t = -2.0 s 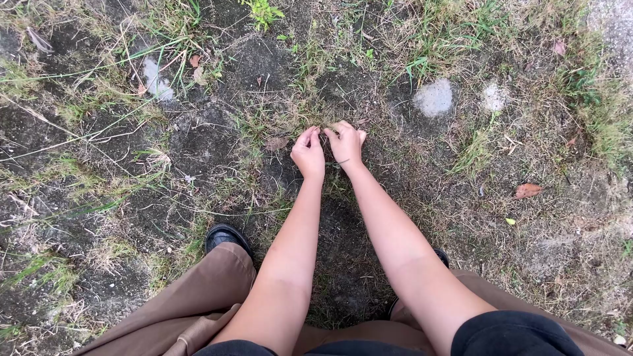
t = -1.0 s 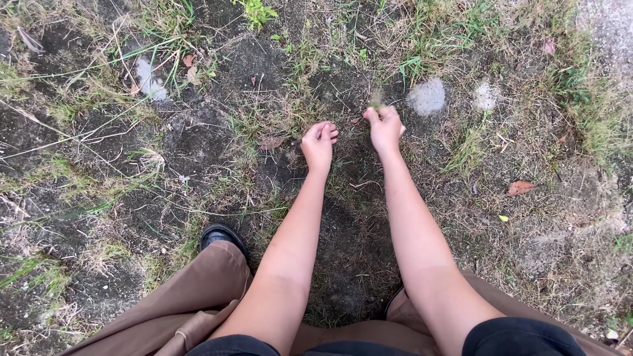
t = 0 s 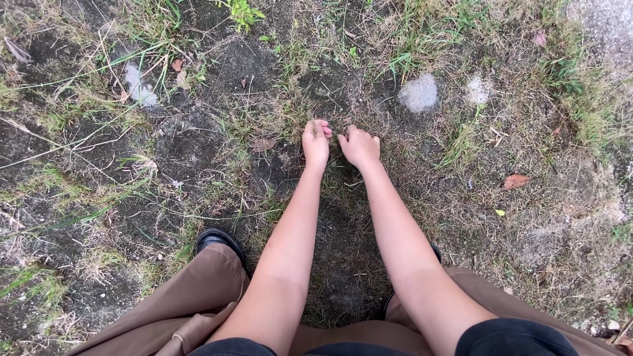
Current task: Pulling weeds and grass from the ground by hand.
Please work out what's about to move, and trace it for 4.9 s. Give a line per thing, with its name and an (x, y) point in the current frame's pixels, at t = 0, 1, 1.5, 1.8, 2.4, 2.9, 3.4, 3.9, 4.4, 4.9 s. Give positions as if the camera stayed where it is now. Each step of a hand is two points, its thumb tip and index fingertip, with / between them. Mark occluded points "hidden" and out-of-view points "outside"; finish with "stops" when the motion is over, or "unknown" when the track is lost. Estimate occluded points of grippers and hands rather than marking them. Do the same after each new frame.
bunch of wispy grass: (315, 127) (292, 131) (288, 133) (285, 135) (285, 131) (286, 125) (292, 128) (294, 127) (295, 124) (297, 123)
left hand: (319, 121)/(326, 122) (294, 132)/(301, 133) (290, 138)/(295, 137) (289, 138)/(294, 138) (286, 133)/(290, 130) (286, 132)/(290, 127) (296, 130)/(293, 126) (300, 130)/(298, 125) stops
right hand: (339, 138)/(349, 138) (321, 129)/(319, 124) (302, 137)/(305, 122) (306, 123)/(305, 121) (307, 123)/(306, 130) (331, 109)/(326, 121) (327, 113)/(326, 120) (304, 126)/(308, 118) (309, 121)/(310, 129) (316, 121)/(314, 132)

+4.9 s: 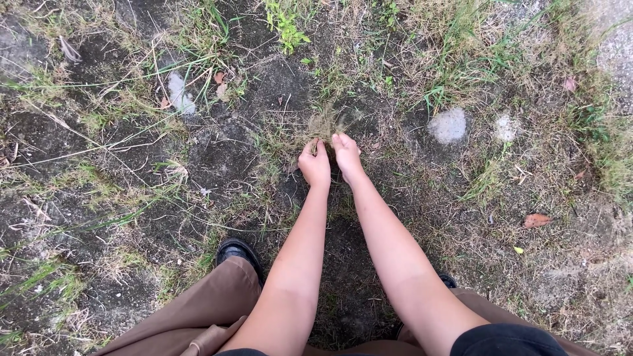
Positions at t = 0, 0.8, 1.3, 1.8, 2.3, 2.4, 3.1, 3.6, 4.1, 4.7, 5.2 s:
bunch of wispy grass: (316, 133) (335, 123) (342, 119) (320, 129) (311, 139) (309, 138) (341, 128) (332, 127) (339, 123) (389, 121) (457, 148)
left hand: (320, 141)/(317, 138) (340, 128)/(347, 132) (348, 122)/(356, 124) (324, 137)/(332, 145) (315, 149)/(323, 158) (314, 149)/(322, 157) (348, 129)/(360, 129) (338, 131)/(343, 133) (340, 125)/(351, 132) (387, 130)/(379, 118) (444, 153)/(443, 145)
right hand: (334, 133)/(332, 144) (353, 125)/(346, 136) (347, 139)/(345, 138) (348, 177)/(337, 158) (336, 170)/(339, 177) (338, 170)/(341, 175) (356, 136)/(356, 143) (351, 128)/(355, 122) (348, 136)/(350, 131) (390, 136)/(382, 130) (454, 155)/(463, 151)

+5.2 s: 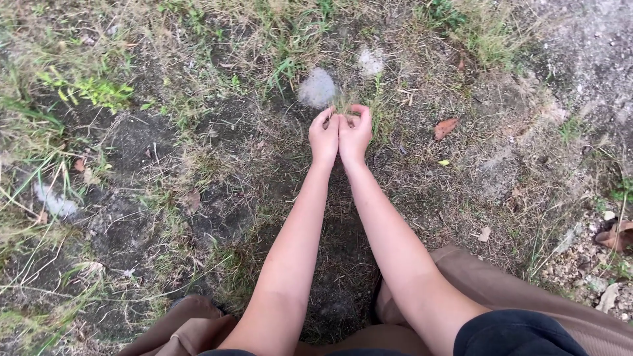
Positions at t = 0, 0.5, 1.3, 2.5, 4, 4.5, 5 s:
bunch of wispy grass: (342, 105) (379, 108) (376, 107) hidden hidden hidden hidden
left hand: (336, 116)/(333, 107) (372, 123)/(371, 112) (347, 127)/(350, 111) (254, 132)/(253, 119) (243, 137)/(242, 126) (247, 144)/(245, 133) (247, 147)/(245, 137)
right hand: (340, 115)/(347, 106) (387, 119)/(393, 108) (366, 118)/(382, 97) (264, 112)/(268, 92) (283, 106)/(287, 107) (262, 134)/(264, 132) (282, 138)/(284, 140)

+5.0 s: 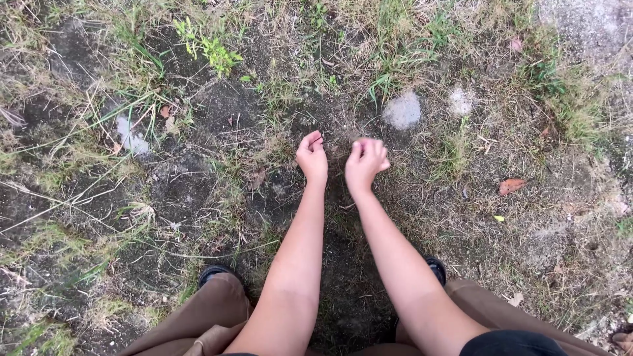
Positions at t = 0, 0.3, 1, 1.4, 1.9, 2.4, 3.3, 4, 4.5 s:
small clump of weed scraps: hidden hidden hidden (336, 144) (340, 151) (340, 147) (345, 154) (337, 149) (336, 148)
left hand: (316, 140)/(317, 131) (316, 143)/(320, 132) (314, 144)/(316, 135) (321, 146)/(322, 137) (324, 148)/(325, 138) (335, 136)/(345, 136) (338, 138)/(346, 145) (327, 134)/(336, 141) (325, 133)/(335, 140)
right hand: (356, 142)/(357, 144) (360, 136)/(362, 136) (333, 145)/(333, 142) (337, 147)/(338, 144) (340, 148)/(340, 146) (335, 148)/(339, 144) (374, 150)/(376, 150) (375, 147)/(376, 149) (384, 144)/(386, 146)

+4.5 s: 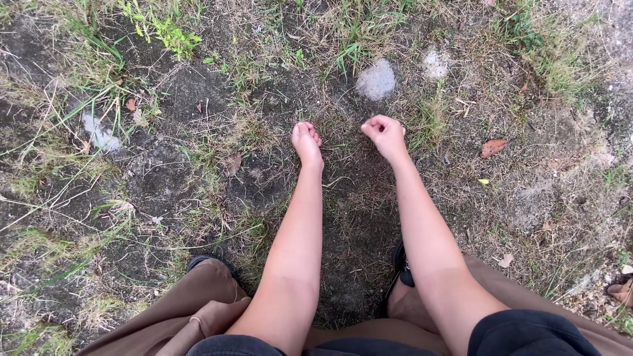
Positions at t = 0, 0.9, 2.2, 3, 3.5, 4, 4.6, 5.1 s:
small clump of weed scraps: (314, 135) (323, 139) (325, 124) (349, 124) (430, 113) hidden hidden hidden
left hand: (300, 121)/(311, 128) (310, 127)/(325, 128) (316, 121)/(320, 105) (341, 111)/(343, 98) (343, 119)/(344, 108) (342, 122)/(342, 112) (303, 137)/(305, 136) (269, 166)/(267, 161)
right hand: (361, 126)/(364, 128) (332, 133)/(336, 132) (331, 107)/(320, 115) (349, 123)/(348, 119) (427, 108)/(428, 111) (407, 125)/(426, 115) (306, 138)/(306, 130) (274, 154)/(275, 136)

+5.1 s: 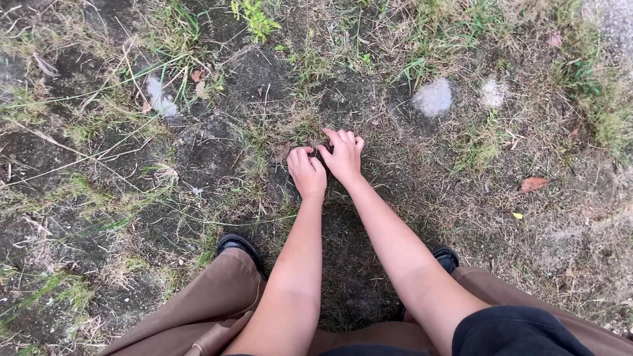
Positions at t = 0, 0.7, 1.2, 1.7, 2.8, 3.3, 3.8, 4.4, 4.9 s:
short tuft of green grass: (308, 127) (308, 127) (312, 132) (313, 135) (315, 133) (317, 133) (337, 126) (331, 130) (372, 109)
left hand: (312, 158)/(310, 152) (318, 144)/(313, 142) (314, 142)/(310, 142) (314, 137)/(312, 137) (310, 152)/(299, 131) (311, 150)/(301, 131) (316, 148)/(305, 130) (314, 138)/(318, 125) (311, 131)/(311, 126)
right hand: (319, 147)/(325, 130) (326, 135)/(326, 134) (325, 138)/(325, 142) (319, 151)/(322, 155) (313, 136)/(317, 146) (313, 137)/(315, 147) (319, 136)/(324, 141) (312, 143)/(308, 159) (366, 120)/(363, 127)

